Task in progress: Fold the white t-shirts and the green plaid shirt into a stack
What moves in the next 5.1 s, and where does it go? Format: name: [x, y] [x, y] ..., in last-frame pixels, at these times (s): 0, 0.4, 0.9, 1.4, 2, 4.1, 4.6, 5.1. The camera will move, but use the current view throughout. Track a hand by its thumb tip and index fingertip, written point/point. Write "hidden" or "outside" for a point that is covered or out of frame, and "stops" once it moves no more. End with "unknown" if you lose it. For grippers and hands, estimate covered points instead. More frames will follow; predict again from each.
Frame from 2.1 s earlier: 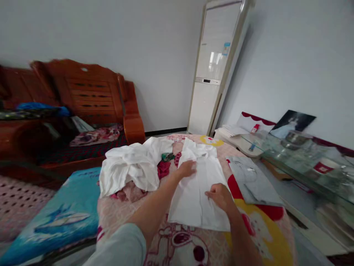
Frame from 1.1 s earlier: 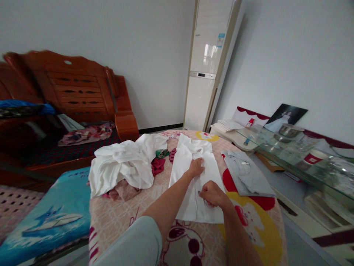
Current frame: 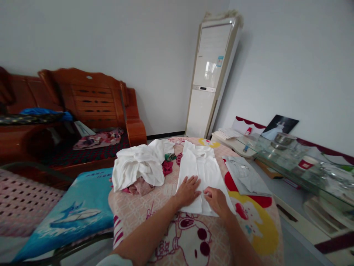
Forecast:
white t-shirt: [201, 177] [201, 177] [201, 177] [201, 170] [201, 166] [202, 191] stops
left hand: [200, 192]/[201, 181] [201, 202]/[202, 196] [190, 214]/[201, 208] [190, 174]/[194, 173] [186, 183]/[194, 173] [191, 173]/[194, 168] [197, 177]/[197, 175] [195, 176]/[195, 174]
right hand: [207, 195]/[204, 195] [208, 204]/[206, 204] [215, 215]/[208, 213] [213, 178]/[209, 180] [213, 186]/[206, 178] [223, 163]/[227, 158] [210, 170]/[209, 171] [221, 167]/[217, 164]

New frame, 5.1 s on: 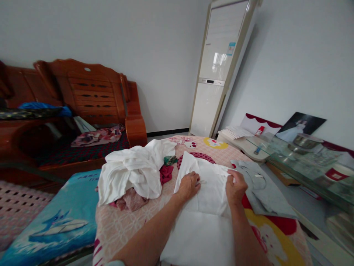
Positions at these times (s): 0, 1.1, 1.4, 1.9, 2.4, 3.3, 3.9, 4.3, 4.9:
left hand: [199, 185]/[199, 183] [188, 176]/[196, 171] [194, 181]/[196, 173] [197, 184]/[198, 173] [197, 183]/[198, 174] [201, 165]/[204, 161] [199, 182]/[204, 178] [201, 182]/[204, 178] [203, 185]/[206, 179]
right hand: [231, 177]/[226, 172] [209, 180]/[210, 166] [213, 179]/[214, 167] [222, 175]/[224, 167] [206, 181]/[206, 176] [207, 181]/[208, 174] [215, 178]/[213, 175] [217, 178]/[214, 174] [206, 182]/[204, 178]

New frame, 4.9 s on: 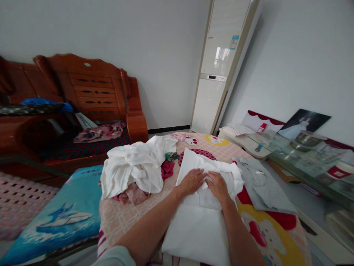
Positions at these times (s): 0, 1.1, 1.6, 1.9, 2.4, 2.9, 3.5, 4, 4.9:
white t-shirt: [202, 200] [207, 201] [211, 203] [204, 201] [203, 200] [203, 199] [202, 201] [203, 207] [203, 204]
left hand: [204, 181]/[207, 174] [218, 174]/[222, 175] [225, 149]/[227, 155] [217, 146]/[216, 144] [190, 170]/[190, 165] [189, 166]/[190, 165] [188, 166]/[189, 157] [211, 196]/[219, 196] [211, 191]/[212, 194]
right hand: [207, 178]/[205, 174] [237, 165]/[236, 165] [232, 165]/[230, 165] [213, 167]/[211, 161] [224, 179]/[223, 177] [218, 190]/[218, 190] [213, 187]/[215, 190] [219, 179]/[218, 182] [217, 184]/[217, 183]

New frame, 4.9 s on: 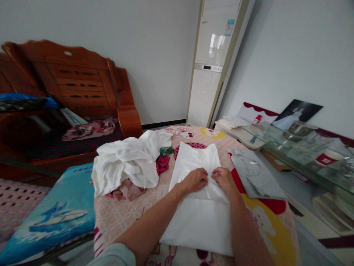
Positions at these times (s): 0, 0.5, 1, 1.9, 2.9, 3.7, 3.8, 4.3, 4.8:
left hand: [207, 184]/[207, 186] [192, 179]/[197, 176] [193, 173]/[197, 172] [194, 178]/[195, 172] [193, 175]/[196, 169] [190, 172]/[193, 173] [192, 174]/[196, 174] [198, 183]/[196, 178] [191, 182]/[192, 183]
right hand: [212, 176]/[213, 175] [200, 178]/[201, 182] [201, 182]/[198, 182] [199, 178]/[196, 173] [209, 170]/[209, 174] [200, 174]/[203, 178] [202, 171]/[205, 178] stops

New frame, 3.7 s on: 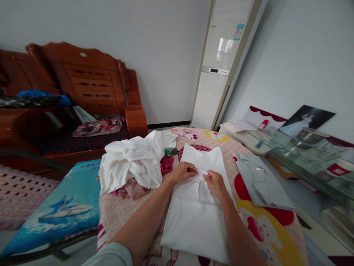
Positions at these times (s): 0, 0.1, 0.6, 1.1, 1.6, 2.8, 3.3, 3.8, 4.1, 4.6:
left hand: [194, 174]/[197, 175] [196, 176]/[200, 177] [201, 185]/[200, 181] [194, 185]/[196, 185] [198, 185]/[202, 182] [198, 185]/[202, 182] [195, 183]/[200, 182] [198, 185]/[202, 188] [200, 184]/[206, 187] [202, 190]/[207, 193]
right hand: [203, 176]/[207, 181] [206, 174]/[209, 181] [207, 173]/[210, 181] [207, 173]/[210, 181] [207, 173]/[210, 181] [205, 183]/[205, 184] [209, 185]/[205, 185] [210, 176]/[210, 178] stops

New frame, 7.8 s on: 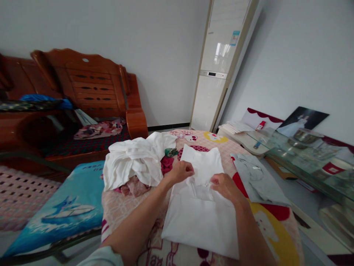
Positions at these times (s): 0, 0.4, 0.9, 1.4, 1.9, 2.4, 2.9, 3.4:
white t-shirt: [201, 197] [203, 198] [204, 200] [204, 184] [202, 176] [200, 171] stops
left hand: [192, 174]/[192, 175] [192, 204]/[190, 197] [191, 209]/[191, 204] [192, 161]/[195, 160] [192, 156]/[194, 156] [194, 152]/[197, 143] [192, 173]/[192, 162] [197, 181]/[199, 170]
right hand: [213, 187]/[210, 184] [216, 201]/[219, 204] [220, 214]/[223, 212] [222, 167]/[219, 166] [218, 160]/[215, 161] [213, 154]/[213, 145] [208, 173]/[210, 166] [205, 178]/[205, 169]

